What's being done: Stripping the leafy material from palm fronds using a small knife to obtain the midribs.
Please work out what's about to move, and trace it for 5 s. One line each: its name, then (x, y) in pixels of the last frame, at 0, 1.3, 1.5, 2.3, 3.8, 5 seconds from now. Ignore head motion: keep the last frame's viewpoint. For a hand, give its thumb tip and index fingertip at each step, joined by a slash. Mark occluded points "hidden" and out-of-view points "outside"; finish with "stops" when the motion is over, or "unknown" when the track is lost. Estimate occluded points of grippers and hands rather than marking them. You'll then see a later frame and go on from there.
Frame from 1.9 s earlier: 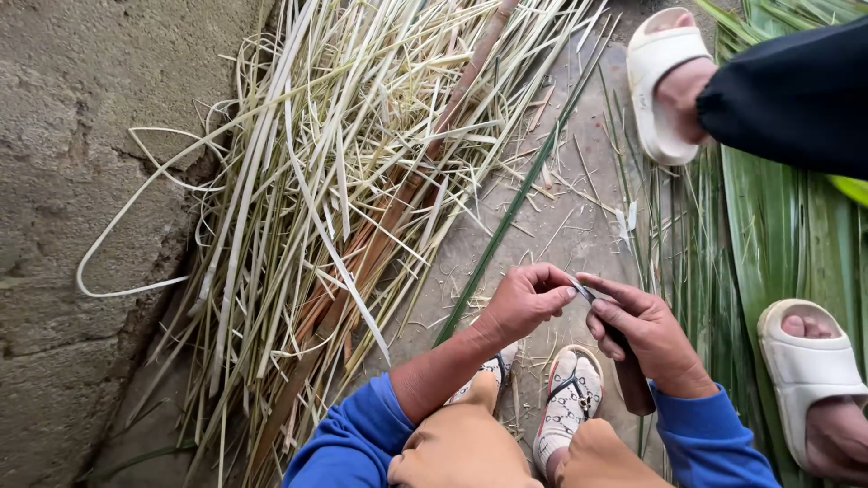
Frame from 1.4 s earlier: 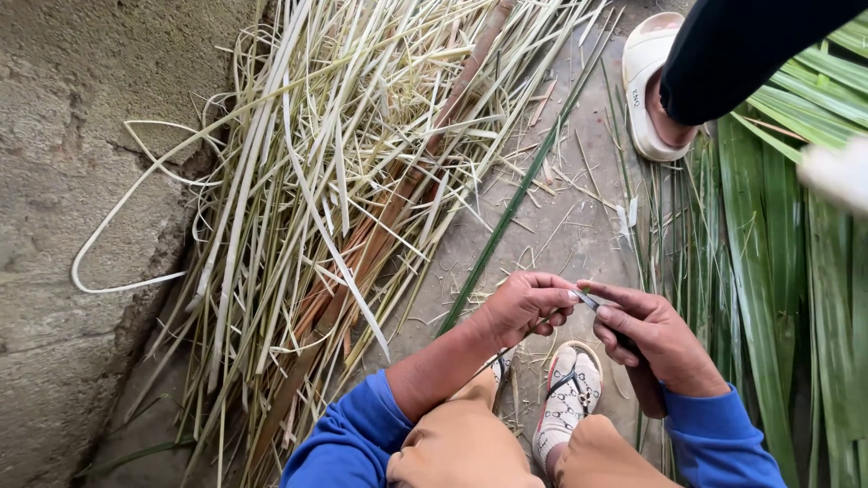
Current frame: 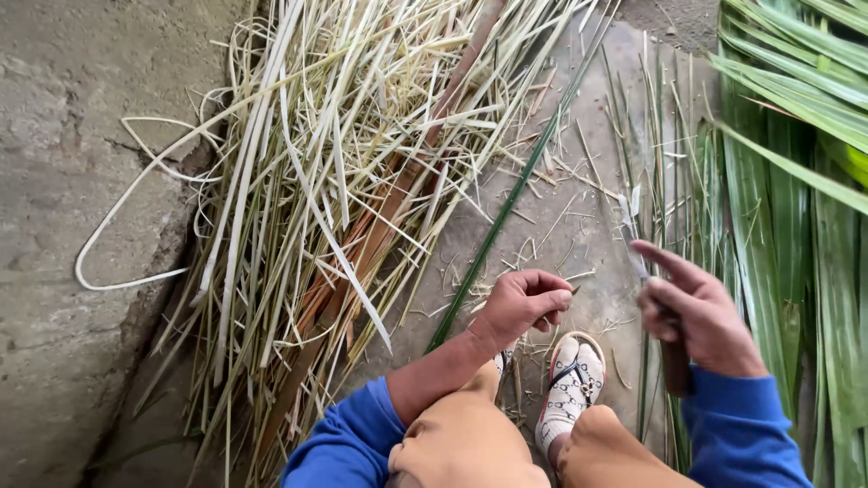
small knife with brown wooden handle: (666, 317) (614, 332) (616, 334) (609, 335) (593, 337) (587, 338)
long thin green palm strip: (570, 291) (562, 305) (564, 310) (561, 284) (558, 280) (560, 288)
left hand: (564, 299)/(566, 295) (566, 303)/(571, 307) (567, 307)/(570, 313) (556, 289)/(560, 291) (554, 278)/(555, 278) (554, 290)/(560, 289)
right hand: (655, 286)/(641, 244) (588, 313)/(570, 268) (589, 314)/(569, 268) (597, 297)/(583, 275) (587, 288)/(579, 269) (581, 289)/(577, 273)

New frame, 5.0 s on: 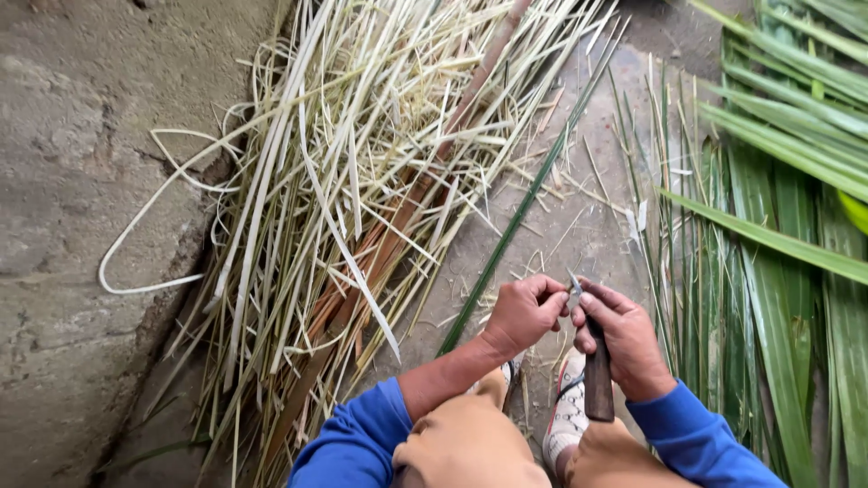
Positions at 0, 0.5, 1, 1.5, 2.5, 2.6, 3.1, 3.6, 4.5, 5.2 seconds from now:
small knife with brown wooden handle: (594, 342) (625, 329) (598, 337) (600, 332) (602, 339) (598, 340) (675, 287) (578, 375) (580, 337) (584, 291)
long thin green palm strip: (567, 291) (570, 278) (570, 282) (567, 286) (572, 282) (574, 280) (569, 294) (542, 259) (540, 268) (569, 289)
left hand: (561, 293)/(567, 292) (564, 288)/(569, 286) (564, 287)/(566, 289) (562, 289)/(565, 290) (558, 294)/(559, 294) (558, 294)/(560, 294) (556, 305)/(558, 307) (538, 278)/(545, 266) (532, 279)/(539, 275) (556, 302)/(567, 295)
right hand: (588, 292)/(584, 277) (622, 277)/(620, 259) (585, 290)/(581, 278) (586, 287)/(584, 277) (584, 291)/(579, 281) (579, 293)/(575, 287) (670, 242)/(656, 233) (561, 348)/(554, 351) (581, 315)/(558, 326) (569, 295)/(583, 317)

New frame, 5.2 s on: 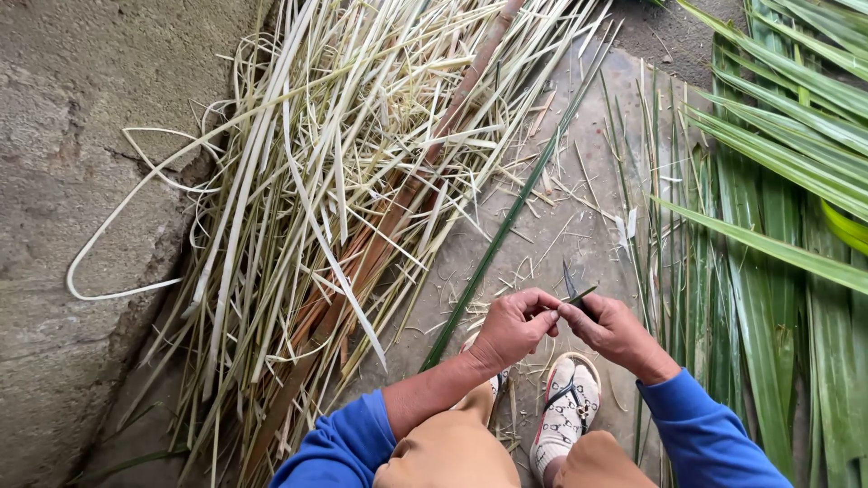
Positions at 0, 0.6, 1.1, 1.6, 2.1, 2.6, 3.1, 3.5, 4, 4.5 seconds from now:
small knife with brown wooden handle: (580, 304) (590, 316) (584, 320) (582, 327) (584, 323) (589, 314) (570, 332) stops
long thin green palm strip: (566, 302) (570, 315) (568, 319) (566, 326) (569, 325) (564, 303) (555, 283) (562, 287) (565, 285) (555, 289)
left hand: (553, 314)/(564, 308) (557, 324)/(571, 313) (553, 327)/(567, 320) (551, 333)/(566, 328) (553, 328)/(567, 320) (554, 315)/(563, 303) (546, 293)/(551, 276) (548, 294)/(555, 281) (544, 293)/(551, 281) (538, 285)/(546, 279)
right hand: (566, 307)/(579, 330) (568, 316)/(593, 330) (565, 320)/(594, 328) (561, 328)/(588, 332) (563, 324)/(589, 324) (565, 321)/(590, 320) (571, 303)/(572, 273) (582, 279)/(579, 265) (582, 288)/(584, 279) (571, 301)/(574, 295)

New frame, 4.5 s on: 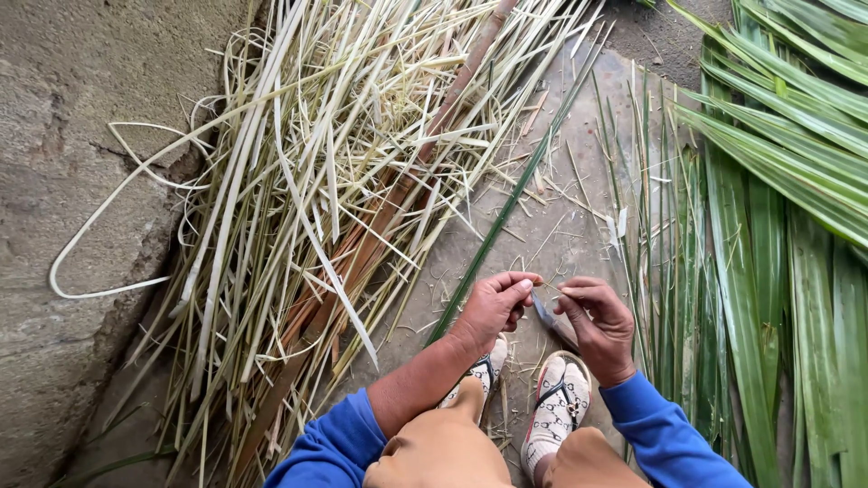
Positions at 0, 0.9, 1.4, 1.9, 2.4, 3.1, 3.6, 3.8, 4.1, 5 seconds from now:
long thin green palm strip: (545, 286) (543, 286) (525, 304) (525, 310) (542, 294) (524, 303) (540, 286) (540, 285) (526, 302) (542, 286)
left hand: (528, 282)/(537, 276) (555, 231)/(535, 274) (527, 222)/(523, 266) (525, 218)/(527, 261) (556, 243)/(572, 277) (536, 218)/(538, 258) (558, 227)/(560, 269) (555, 216)/(552, 259) (535, 207)/(538, 247) (552, 216)/(554, 248)
right hand: (561, 297)/(564, 291) (574, 287)/(577, 285) (599, 289)/(596, 289) (531, 311)/(537, 300) (551, 298)/(560, 288) (526, 310)/(534, 302) (546, 291)/(557, 281) (543, 287)/(555, 279) (527, 310)/(536, 301) (545, 286)/(558, 280)

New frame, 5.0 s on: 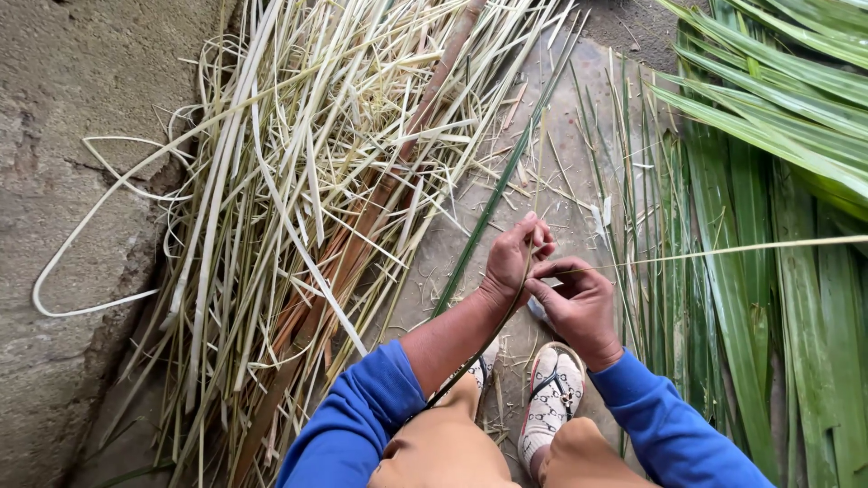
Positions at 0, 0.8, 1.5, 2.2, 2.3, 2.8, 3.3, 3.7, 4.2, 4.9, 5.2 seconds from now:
long thin green palm strip: (523, 282) (534, 270) (506, 299) (528, 277) (522, 283) (528, 265) (507, 281) (525, 262) (525, 264) (526, 261) (515, 277)
left hand: (530, 212)/(534, 244) (546, 218)/(548, 247) (514, 198)/(524, 221) (533, 208)/(539, 235) (522, 203)/(530, 230) (540, 207)/(545, 243) (509, 179)/(523, 210) (535, 199)/(543, 225) (546, 205)/(557, 238) (527, 196)/(537, 226) (516, 191)/(526, 220)
right hand: (525, 282)/(538, 275) (547, 271)/(556, 264) (512, 306)/(520, 296) (534, 276)/(545, 269) (525, 284)/(536, 276) (539, 272)/(547, 264) (509, 289)/(522, 278) (534, 268)/(542, 259) (534, 270)/(544, 260) (534, 263)/(543, 254) (517, 281)/(528, 267)

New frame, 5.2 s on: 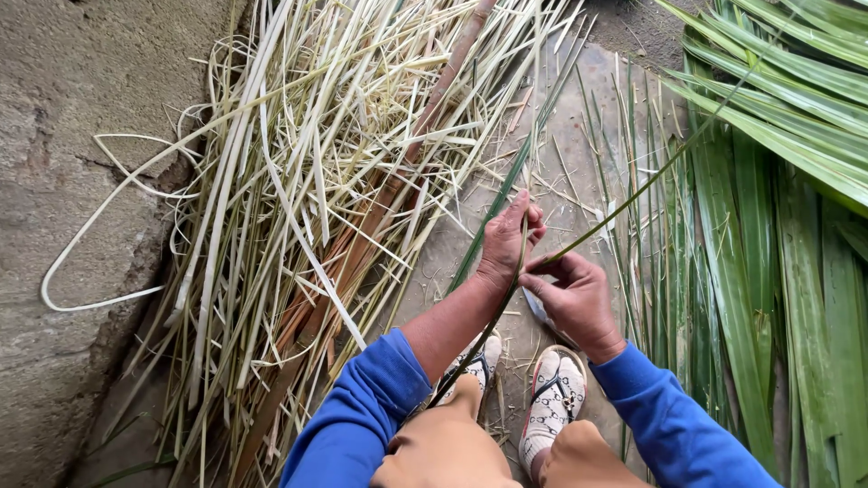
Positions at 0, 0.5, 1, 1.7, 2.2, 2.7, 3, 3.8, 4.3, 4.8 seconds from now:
long thin green palm strip: (518, 277) (521, 268) (530, 256) (509, 286) (525, 259) (523, 261) (506, 285) (536, 236) (510, 272) (529, 232)
left hand: (520, 191)/(530, 220) (539, 203)/(553, 230) (533, 198)/(543, 224) (512, 185)/(525, 210) (537, 212)/(545, 236) (531, 201)/(536, 229) (514, 195)/(521, 222) (541, 157)/(552, 187) (519, 163)/(534, 189) (537, 182)/(547, 206)
right hand: (520, 280)/(531, 267) (525, 275)/(538, 263) (540, 258)/(548, 247) (511, 292)/(519, 277) (535, 261)/(546, 250) (527, 266)/(537, 254) (507, 293)/(516, 280) (543, 235)/(554, 222) (512, 274)/(521, 264) (539, 231)/(551, 219)

